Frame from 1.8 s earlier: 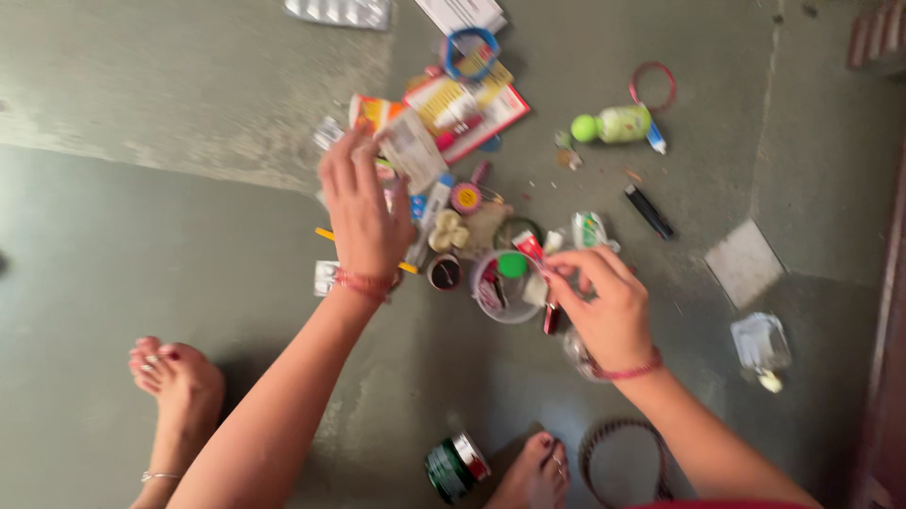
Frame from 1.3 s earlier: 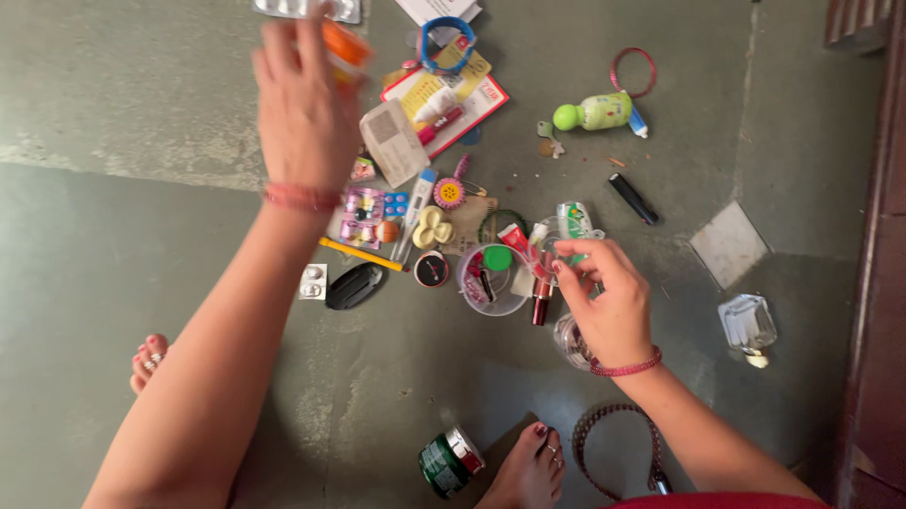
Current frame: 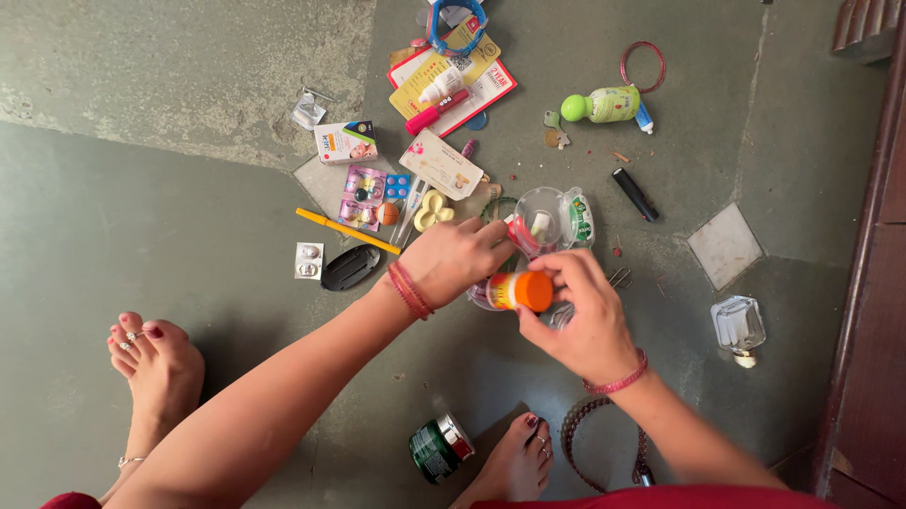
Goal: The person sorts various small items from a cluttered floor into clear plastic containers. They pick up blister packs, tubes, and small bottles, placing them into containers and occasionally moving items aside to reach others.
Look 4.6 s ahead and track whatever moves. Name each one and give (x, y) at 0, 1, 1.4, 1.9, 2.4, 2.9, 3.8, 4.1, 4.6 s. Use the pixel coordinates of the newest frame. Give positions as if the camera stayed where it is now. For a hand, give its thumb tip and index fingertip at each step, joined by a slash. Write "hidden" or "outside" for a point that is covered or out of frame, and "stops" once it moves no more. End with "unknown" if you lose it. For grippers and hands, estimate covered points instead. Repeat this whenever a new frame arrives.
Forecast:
orange and white jar: (520, 291) (544, 283) (501, 276) (502, 255) (506, 249) (497, 247) (501, 249) stops
small green-capped jar: hidden hidden (462, 248) (469, 257) (485, 242) (472, 196) (476, 213) (481, 219) (480, 206)
clear round plastic lid: (544, 221) (539, 196) stops
left hand: (492, 264)/(505, 252) (470, 270)/(474, 267) (458, 262)/(469, 237) (469, 273)/(478, 244) (479, 265)/(492, 232) (475, 222)/(470, 179) (478, 234)/(483, 201) (481, 236)/(486, 206) (482, 227)/(485, 192)
right hand: (524, 307)/(536, 265) (542, 310)/(569, 278) (513, 304)/(530, 277) (511, 282)/(513, 265) (516, 273)/(516, 229) (514, 271)/(520, 235) (517, 275)/(528, 243) (511, 283)/(517, 238) (518, 282)/(523, 245)

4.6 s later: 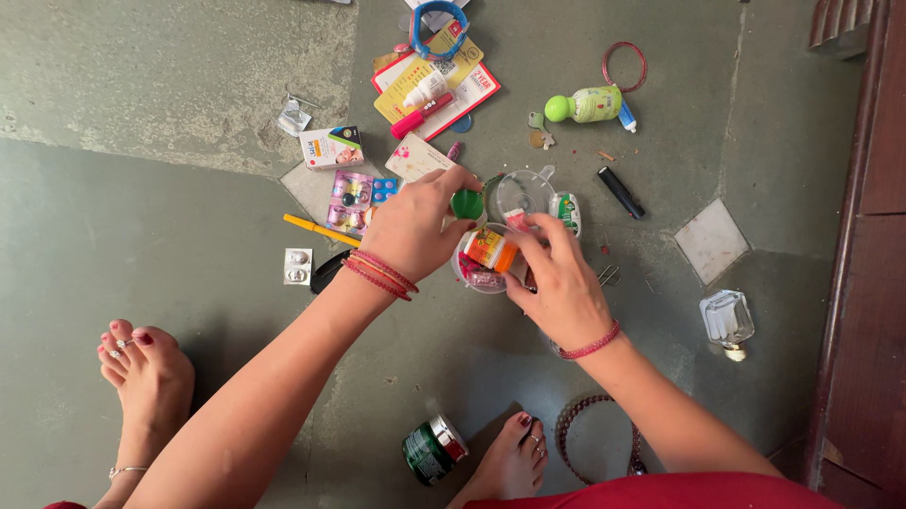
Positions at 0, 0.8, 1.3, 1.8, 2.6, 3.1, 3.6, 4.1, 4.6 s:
orange and white jar: (493, 250) (515, 240) (572, 219) (574, 237) (566, 237) (597, 207) (576, 231) (579, 247) (549, 246)
small green-capped jar: (467, 204) (469, 204) (502, 217) (505, 216) (509, 215) (502, 197) (504, 238) (515, 218) (511, 253)
left hand: (469, 225)/(471, 190) (496, 215)/(496, 199) (560, 199)/(558, 204) (560, 190)/(537, 240) (566, 202)/(537, 217) (525, 203)/(516, 188) (501, 247)/(509, 225) (506, 214)/(526, 183) (547, 244)/(561, 212)
right hand: (507, 278)/(511, 241) (524, 261)/(535, 217) (583, 243)/(587, 196) (582, 263)/(604, 212) (575, 268)/(582, 223) (604, 228)/(617, 201) (574, 250)/(593, 220) (595, 248)/(587, 224) (586, 235)/(587, 209)

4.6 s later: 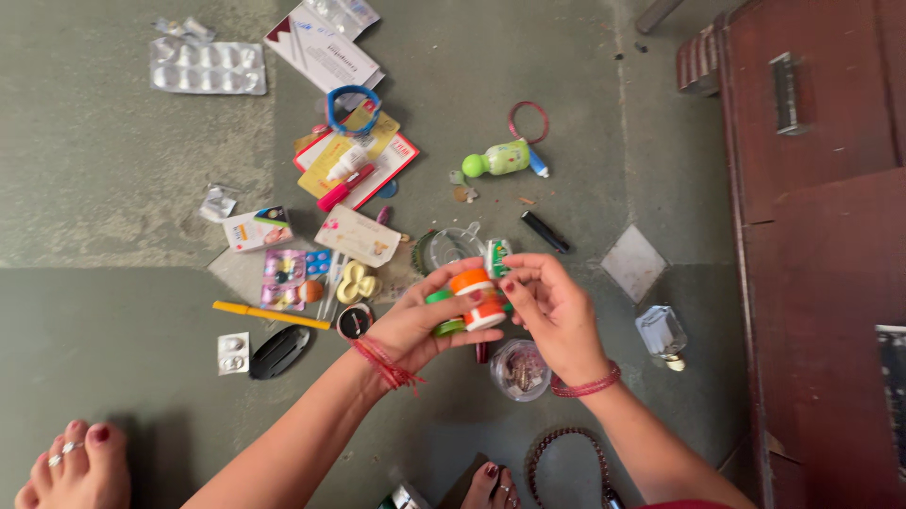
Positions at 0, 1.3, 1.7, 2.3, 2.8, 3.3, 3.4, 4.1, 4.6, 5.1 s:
orange and white jar: (477, 300) (458, 155) (632, 133) (842, 87) (890, 47) hidden hidden hidden hidden hidden
small green-capped jar: (444, 311) (435, 198) (592, 172) (817, 92) hidden hidden hidden hidden hidden hidden
wooden drawer with metal handle: (786, 93) (730, 105) (698, 94) (687, 123) (687, 123) (687, 123) (687, 123) (775, 82) (796, 72) (769, 131)
left hand: (474, 298)/(484, 265) (450, 152)/(463, 120) (633, 116)/(640, 98) (861, 55)/(847, 61) (864, 83)/(860, 84) (875, 412)/(866, 411) (870, 427)/(859, 434) (802, 475)/(823, 447) (872, 437)/(867, 410) (858, 491)/(879, 482)
right hand: (508, 284)/(505, 259) (731, 100)/(748, 101) (620, 116)/(644, 81) (545, 206)/(573, 174) (541, 183)/(589, 161) (596, 169)/(605, 147) (616, 166)/(624, 129) (740, 170)/(771, 103) (729, 147)/(765, 112) (549, 203)/(572, 196)

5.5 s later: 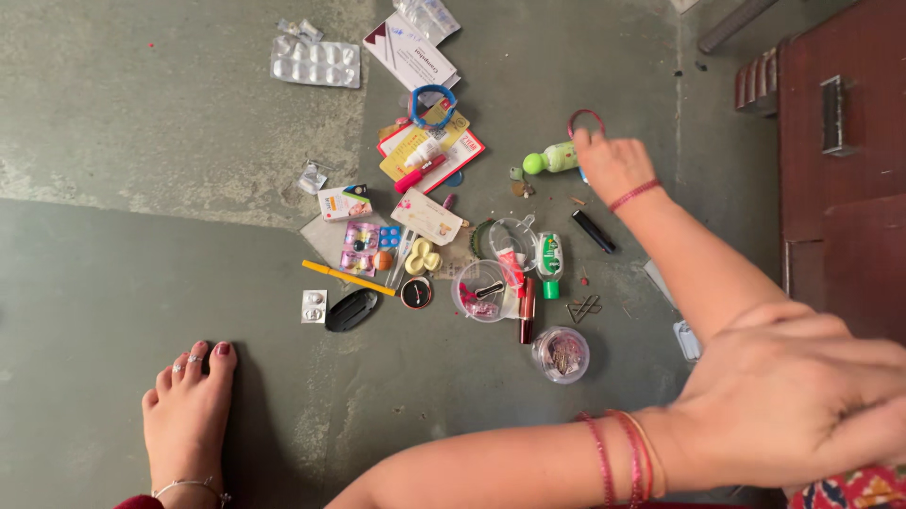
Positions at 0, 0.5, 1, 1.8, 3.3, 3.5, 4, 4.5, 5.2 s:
clear round plastic container: (483, 291) (483, 291) (483, 291) (491, 317) (452, 377) stops
small red toothpaste tube: (511, 267) (511, 267) (511, 267) (511, 267) (539, 257) (551, 244) (571, 231) (550, 207) (550, 207)
white and pale green tube: hidden hidden hidden hidden (505, 283) (505, 283) (505, 283) (509, 267) (469, 192)
small round black and white tin: (415, 293) (415, 293) (415, 293) (415, 293) hidden (422, 294) (401, 297) (416, 300) (438, 304)
bunch of bobby pins: (583, 308) (583, 308) (583, 308) (499, 305) (454, 369) stops
left hand: (863, 409)/(857, 403) (639, 265)/(621, 253) (498, 338)/(507, 257) (491, 352)/(477, 268) (424, 302)/(418, 291) (422, 290)/(413, 287) (399, 268)/(395, 281) (440, 318)/(454, 296) (427, 275)/(460, 262)
right hand: (592, 153)/(590, 147) (581, 277)/(600, 271) (572, 318)/(594, 299) (515, 318)/(518, 298) (543, 258)/(541, 262) (552, 252)/(549, 240) (566, 241)/(567, 224) (500, 272)/(518, 266) (471, 301)/(461, 265)

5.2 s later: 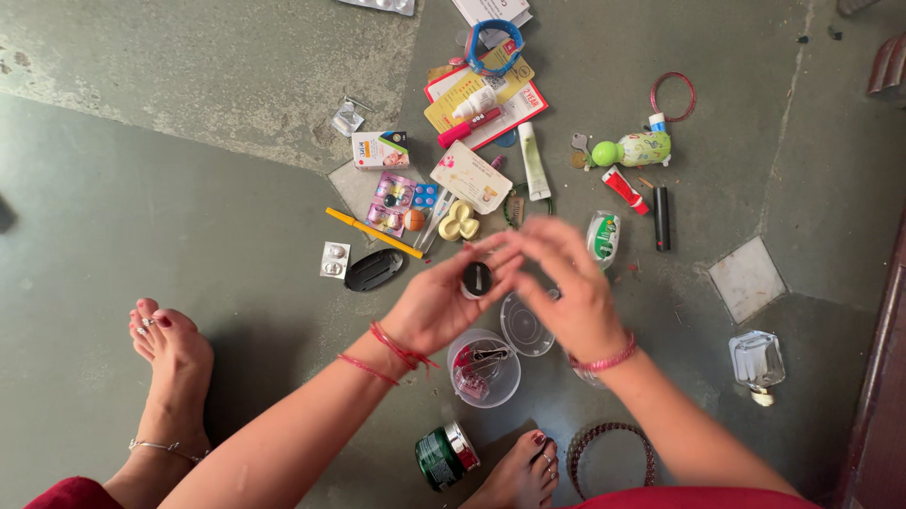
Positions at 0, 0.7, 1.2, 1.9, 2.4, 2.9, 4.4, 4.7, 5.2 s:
white printed card: (471, 177) (471, 177) (471, 177) (471, 177) (443, 60) (384, 69) stops
cream flower hair claw: (459, 222) (459, 222) (458, 215) (450, 249) (425, 252) stops
thermometer in clear case: (435, 222) (435, 222) (426, 217) (414, 162) (425, 160) (440, 158) stops
folded banknote: (512, 223) (512, 223) (512, 223) (512, 223) (512, 223) (512, 223) (512, 223) (512, 223) (537, 201)
pink oval hair clip: (498, 163) (498, 163) (498, 163) (498, 163) (498, 163) (498, 163) (513, 335) (547, 330) (547, 330)
left hand: (469, 245)/(507, 236) (417, 230)/(407, 198) (424, 233)/(420, 196) (415, 197)/(407, 155) (452, 161)/(470, 113) (471, 200)/(462, 175) (480, 315)/(484, 305) (492, 286)/(484, 282) (507, 241)/(506, 212)
right hand: (514, 281)/(510, 240) (520, 263)/(520, 226) (483, 258)/(469, 231) (504, 269)/(496, 257) (536, 212)/(546, 202) (502, 185)/(505, 176) (512, 354)/(508, 333) (564, 254)/(569, 243) (589, 188)/(591, 162)

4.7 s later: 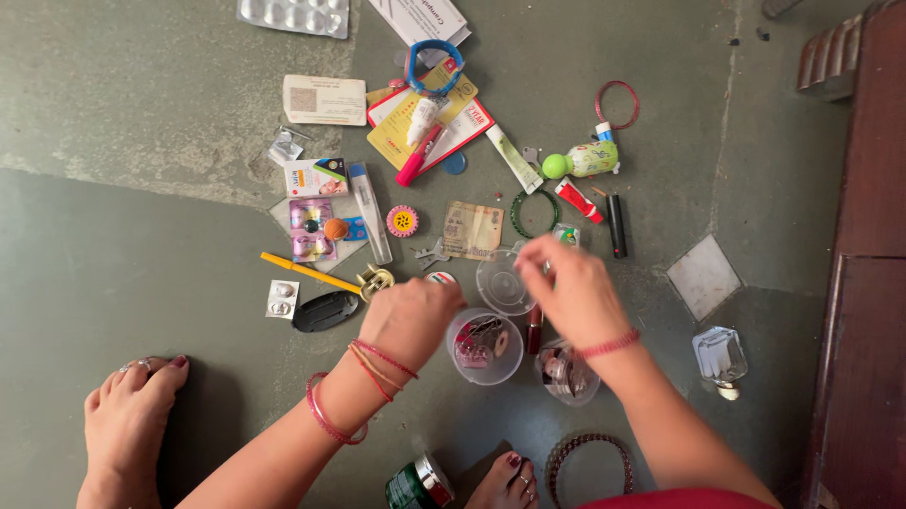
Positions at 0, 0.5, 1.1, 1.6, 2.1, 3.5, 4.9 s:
folded banknote: (473, 230) (474, 235) (482, 267) (509, 292) stops
small silver key: (531, 154) (531, 154) (538, 174) (570, 166) (469, 220) (429, 232) (429, 232)
left hand: (457, 309)/(449, 305) (468, 263)/(464, 234) (464, 269)/(461, 260) (433, 264)/(438, 228) (435, 244)/(424, 219) (412, 107)/(419, 97) (305, 142)/(307, 137)
right hand: (524, 272)/(528, 261) (544, 204)/(543, 179) (550, 182)/(554, 175) (596, 165)/(589, 159) (508, 214)/(488, 189) (538, 209)/(536, 198) (655, 221)/(659, 205)

